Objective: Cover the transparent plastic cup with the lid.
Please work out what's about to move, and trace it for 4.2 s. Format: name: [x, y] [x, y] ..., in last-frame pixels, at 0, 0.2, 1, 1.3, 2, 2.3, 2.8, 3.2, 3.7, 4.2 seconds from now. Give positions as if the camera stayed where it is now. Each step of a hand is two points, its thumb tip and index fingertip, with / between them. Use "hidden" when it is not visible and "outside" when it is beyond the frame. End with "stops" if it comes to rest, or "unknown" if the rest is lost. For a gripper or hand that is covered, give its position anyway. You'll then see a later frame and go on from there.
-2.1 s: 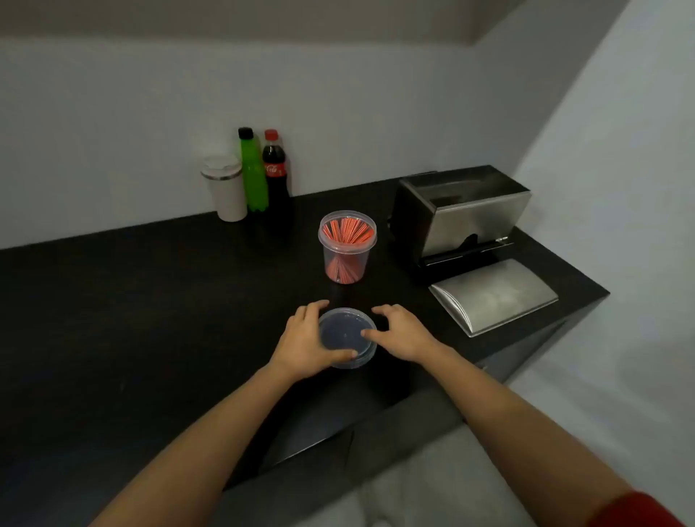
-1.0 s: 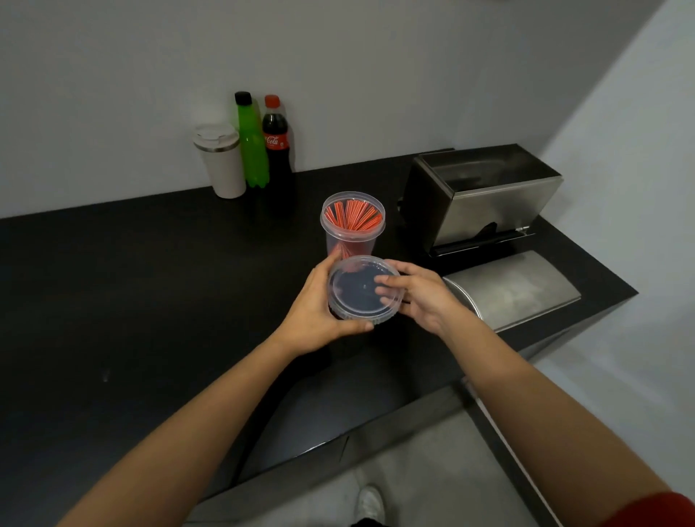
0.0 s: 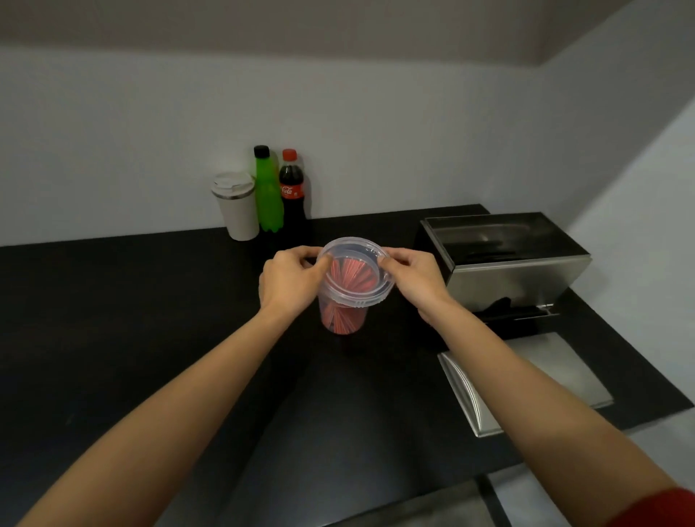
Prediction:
left hand: [329, 248]/[322, 247] [326, 245]/[319, 242] [323, 245]/[317, 246] [320, 250]/[317, 251] [319, 251]/[315, 253] [319, 253]/[318, 258] [321, 255]/[319, 250] [321, 254]/[320, 250] [346, 235]/[339, 221] [439, 290]/[429, 265]
right hand: [379, 255]/[376, 244] [372, 251]/[372, 240] [370, 258]/[370, 249] [368, 259]/[369, 247] [368, 258]/[366, 243] [368, 256]/[367, 244] [368, 255]/[365, 244] [372, 254]/[365, 248] [380, 244]/[385, 231] [469, 287]/[466, 270]

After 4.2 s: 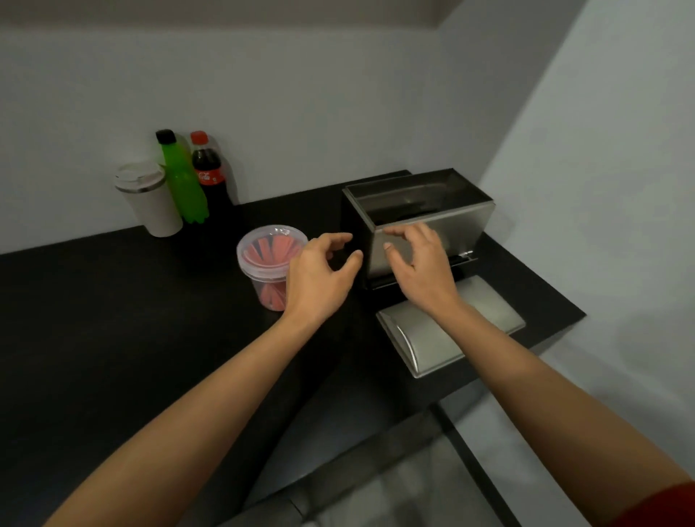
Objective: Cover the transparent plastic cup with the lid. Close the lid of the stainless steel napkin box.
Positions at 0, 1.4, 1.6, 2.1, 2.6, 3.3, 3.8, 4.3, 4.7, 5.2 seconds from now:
curved stainless steel lid: [452, 324] [452, 321] [454, 322] [458, 322] [458, 323] [457, 313] [452, 257] [428, 194] [423, 186] [417, 194]
left hand: [358, 250]/[348, 228] [434, 340]/[397, 306] [433, 341]/[396, 307] [433, 339]/[397, 306] [430, 337]/[395, 307] [415, 309]/[369, 303] [400, 253]/[361, 238] [379, 184]/[364, 181] [379, 177]/[371, 181] [378, 185]/[358, 191]
right hand: [387, 244]/[383, 229] [490, 289]/[499, 288] [497, 286]/[498, 300] [501, 283]/[506, 293] [488, 294]/[497, 302] [505, 293]/[498, 288] [504, 225]/[505, 215] [485, 171]/[483, 163] [475, 165]/[470, 157] [463, 174]/[459, 168]

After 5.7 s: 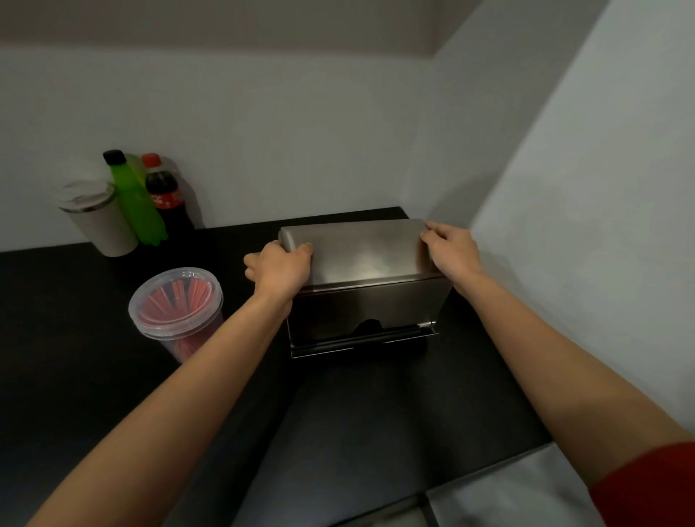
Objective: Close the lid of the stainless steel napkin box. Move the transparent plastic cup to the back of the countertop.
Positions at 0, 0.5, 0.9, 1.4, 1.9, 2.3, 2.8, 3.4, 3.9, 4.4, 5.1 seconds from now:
clear round plastic lid: [176, 300] [176, 300] [176, 300] [176, 300] [176, 300] [180, 297] [187, 297] [192, 263] [206, 239] [222, 216] [229, 200]
clear plastic cup of red stirrers: [185, 322] [185, 322] [185, 322] [185, 322] [185, 322] [188, 321] [196, 321] [199, 287] [212, 259] [226, 234] [232, 218]
left hand: [306, 242]/[282, 243] [304, 247]/[287, 248] [306, 245]/[281, 239] [278, 240]/[241, 224] [221, 268]/[191, 228] [181, 316]/[139, 249] [182, 344]/[152, 274] [197, 294]/[163, 244] [208, 276]/[189, 238] [220, 257]/[203, 234] [224, 241]/[208, 220]
right hand: [425, 230]/[427, 221] [422, 231]/[426, 220] [416, 231]/[420, 220] [347, 228]/[347, 213] [230, 248]/[234, 226] [173, 269]/[196, 247] [184, 292]/[210, 268] [171, 278]/[219, 258] [189, 272]/[229, 242] [212, 250]/[240, 229] [224, 235]/[247, 218]

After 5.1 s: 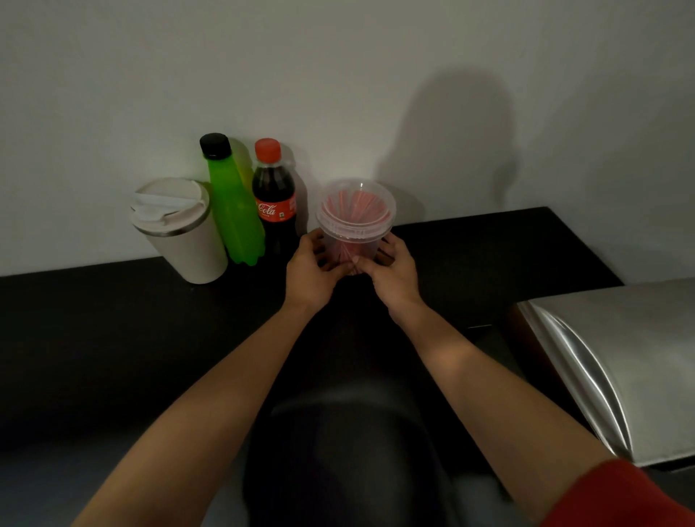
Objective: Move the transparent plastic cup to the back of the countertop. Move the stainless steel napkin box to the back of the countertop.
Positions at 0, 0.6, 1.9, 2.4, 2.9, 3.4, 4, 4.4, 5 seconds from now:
curved stainless steel lid: [645, 366] [645, 366] [645, 366] [645, 366] [645, 366] [645, 366] [620, 318] [604, 311] [582, 289]
stainless steel napkin box: [615, 413] [615, 413] [615, 413] [615, 413] [615, 413] [615, 413] [633, 398] [614, 388] [590, 361]
left hand: [351, 266]/[323, 233] [354, 259]/[326, 224] [351, 276]/[319, 239] [360, 305]/[341, 273] [550, 421]/[494, 336] outside/[553, 393] [617, 517]/[528, 404] [594, 503]/[507, 392] [573, 466]/[487, 358]
right hand: [353, 260]/[377, 232] [354, 256]/[376, 227] [355, 261]/[389, 239] [389, 259]/[418, 234] [581, 323]/[584, 271] outside outside [678, 464]/outside [643, 430]/[673, 361]

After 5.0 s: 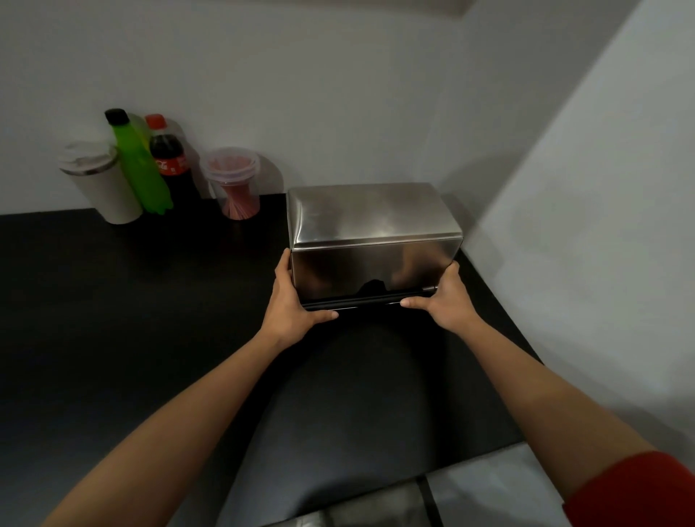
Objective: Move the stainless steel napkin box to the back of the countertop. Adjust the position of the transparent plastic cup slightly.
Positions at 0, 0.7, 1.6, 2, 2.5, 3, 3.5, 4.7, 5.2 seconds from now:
curved stainless steel lid: [372, 214] [350, 180] [334, 153] [333, 151] stops
stainless steel napkin box: [371, 260] [351, 219] [336, 187] stops
left hand: [337, 315]/[288, 249] [320, 266]/[276, 213] [308, 230]/[270, 185] [307, 229]/[269, 184] [307, 230]/[270, 185] [303, 228]/[268, 187] [305, 226]/[268, 186] [267, 224]/[237, 207] [220, 208]/[198, 198]
right hand: [400, 302]/[433, 261] [376, 256]/[406, 221] [359, 219]/[392, 181] [358, 219]/[384, 184] [358, 218]/[385, 189] [356, 218]/[384, 188] [358, 218]/[386, 189] [321, 225]/[348, 210] [238, 218]/[264, 202]

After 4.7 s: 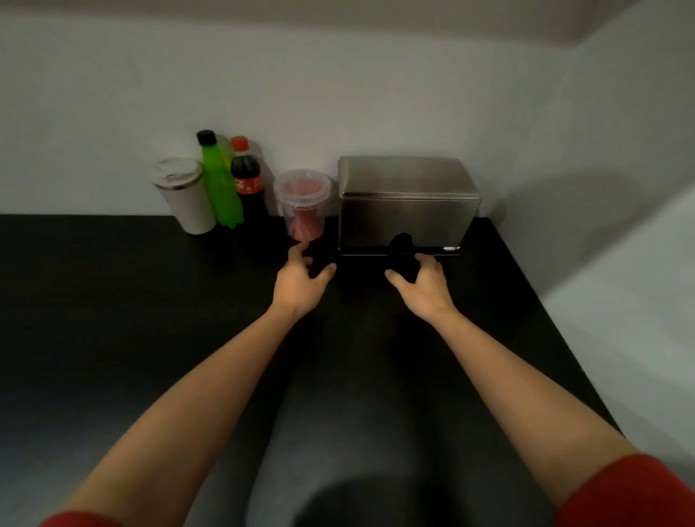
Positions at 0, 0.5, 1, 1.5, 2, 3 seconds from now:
left hand: [330, 263]/[301, 240] [284, 242]/[263, 227] [275, 195]/[258, 199] [281, 195]/[277, 200] [281, 194]/[279, 199] [283, 198]/[267, 199]
right hand: [386, 269]/[416, 253] [302, 254]/[329, 236] [278, 217]/[326, 205] [277, 218]/[320, 198] [274, 219]/[322, 200] [280, 222]/[316, 199]

